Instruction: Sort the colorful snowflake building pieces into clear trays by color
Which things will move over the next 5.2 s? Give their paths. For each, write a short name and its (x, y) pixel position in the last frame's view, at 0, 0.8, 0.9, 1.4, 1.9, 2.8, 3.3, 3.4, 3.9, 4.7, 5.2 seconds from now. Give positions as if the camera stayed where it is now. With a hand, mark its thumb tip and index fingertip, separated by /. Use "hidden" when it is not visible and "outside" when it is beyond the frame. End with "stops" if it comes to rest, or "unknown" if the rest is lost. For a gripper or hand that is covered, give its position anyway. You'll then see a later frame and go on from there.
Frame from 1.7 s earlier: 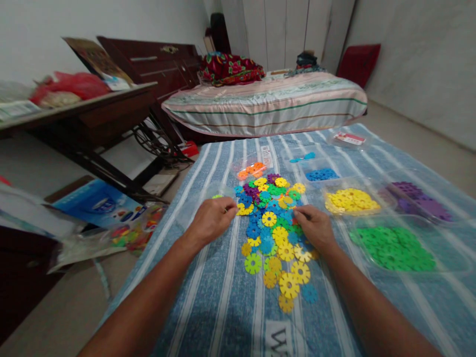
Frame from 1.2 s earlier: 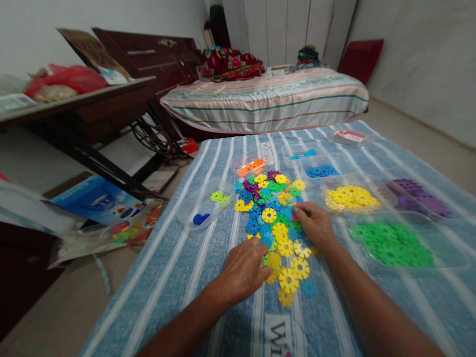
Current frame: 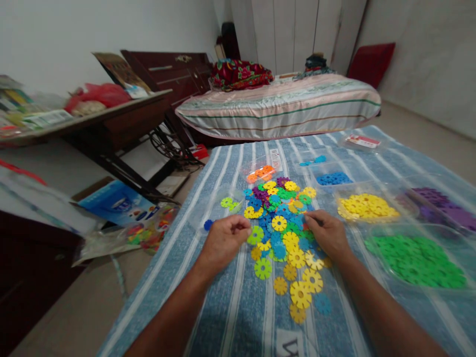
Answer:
lime green snowflake piece: (255, 235) (226, 199) stops
small yellow snowflake piece: (280, 286) (280, 286) (280, 286) (280, 286) (289, 266) (343, 198) hidden hidden hidden hidden hidden
yellow snowflake piece: (249, 212) (249, 212) (249, 212) (249, 212) (249, 212) (249, 212) (249, 212) (249, 212) (253, 208) (261, 207) (258, 211)
left hand: (250, 232)/(249, 232) (223, 198)/(225, 199) (236, 211)/(238, 215) (279, 286)/(275, 285) (283, 270)/(286, 273) (335, 206)/(338, 205) (291, 221)/(290, 228) (277, 215)/(277, 222) (257, 208)/(258, 204) (269, 212)/(263, 200) (261, 210)/(260, 202)

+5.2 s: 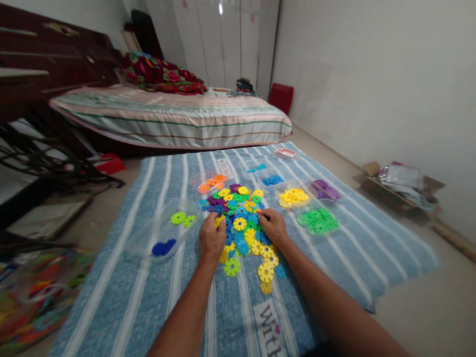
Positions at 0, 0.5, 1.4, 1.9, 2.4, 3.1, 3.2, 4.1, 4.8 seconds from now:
left hand: (222, 221)/(220, 214) (217, 222)/(218, 215) (216, 223)/(210, 215) (197, 225)/(198, 216) (200, 221)/(202, 215) (213, 220)/(210, 214) stops
right hand: (260, 216)/(256, 218) (259, 218)/(256, 220) (256, 223)/(253, 226) (197, 218)/(199, 216) (206, 238)/(205, 231) (227, 208)/(231, 201) (228, 212)/(232, 204) (257, 252)/(251, 243) (253, 255)/(249, 254)

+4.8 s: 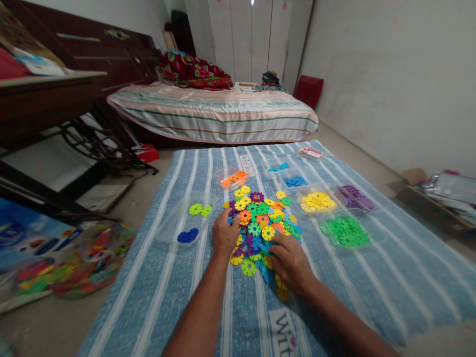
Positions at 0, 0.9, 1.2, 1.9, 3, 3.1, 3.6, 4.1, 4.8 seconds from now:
right hand: (271, 255)/(267, 254) (274, 263)/(267, 261) (273, 264)/(267, 260) (287, 202)/(285, 201) (285, 261)/(281, 262) (291, 248)/(287, 249) (291, 248)/(288, 246) (275, 265)/(273, 263) (255, 244)/(253, 243)

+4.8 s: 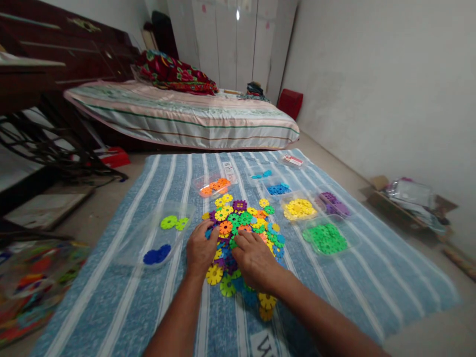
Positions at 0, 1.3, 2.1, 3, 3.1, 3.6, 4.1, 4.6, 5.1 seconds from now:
right hand: (237, 261)/(235, 260) (256, 281)/(255, 275) (262, 262)/(256, 266) (266, 281)/(263, 273) (261, 289)/(260, 277) (257, 288)/(254, 286) (309, 235)/(307, 236) (281, 283)/(278, 277) (272, 289)/(268, 286)

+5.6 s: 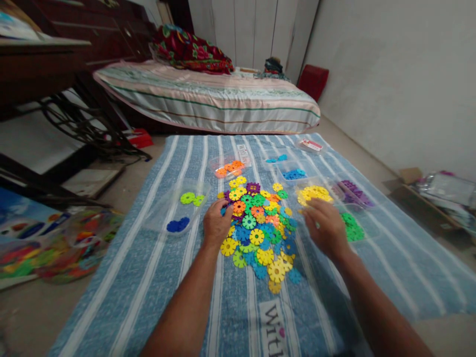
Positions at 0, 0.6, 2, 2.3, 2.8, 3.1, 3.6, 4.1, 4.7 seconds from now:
large yellow snowflake piece: (277, 271) hidden hidden hidden hidden (275, 262) (301, 205) hidden hidden
right hand: (305, 215)/(302, 215) (276, 280)/(276, 264) (280, 240)/(280, 236) (265, 265)/(267, 256) (272, 260)/(266, 261) (279, 249)/(274, 250) (298, 217)/(294, 214) (261, 264)/(260, 256) (265, 260)/(263, 261)

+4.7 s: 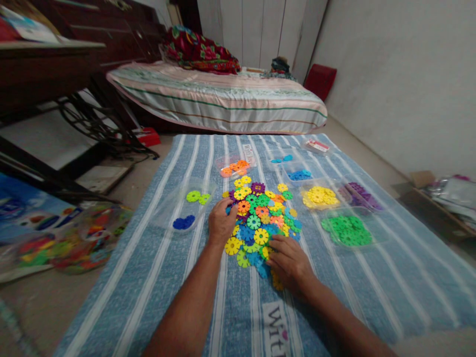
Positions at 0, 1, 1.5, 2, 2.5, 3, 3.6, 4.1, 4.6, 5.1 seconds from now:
light blue snowflake piece: hidden hidden hidden hidden (280, 232) (277, 232) (288, 151) (296, 159) (304, 167) (273, 154)
right hand: (269, 260)/(267, 261) (298, 218)/(295, 220) (280, 238)/(279, 234) (277, 243)/(276, 241) (280, 240)/(282, 243) (279, 238)/(280, 242) (289, 149)/(288, 150) unknown

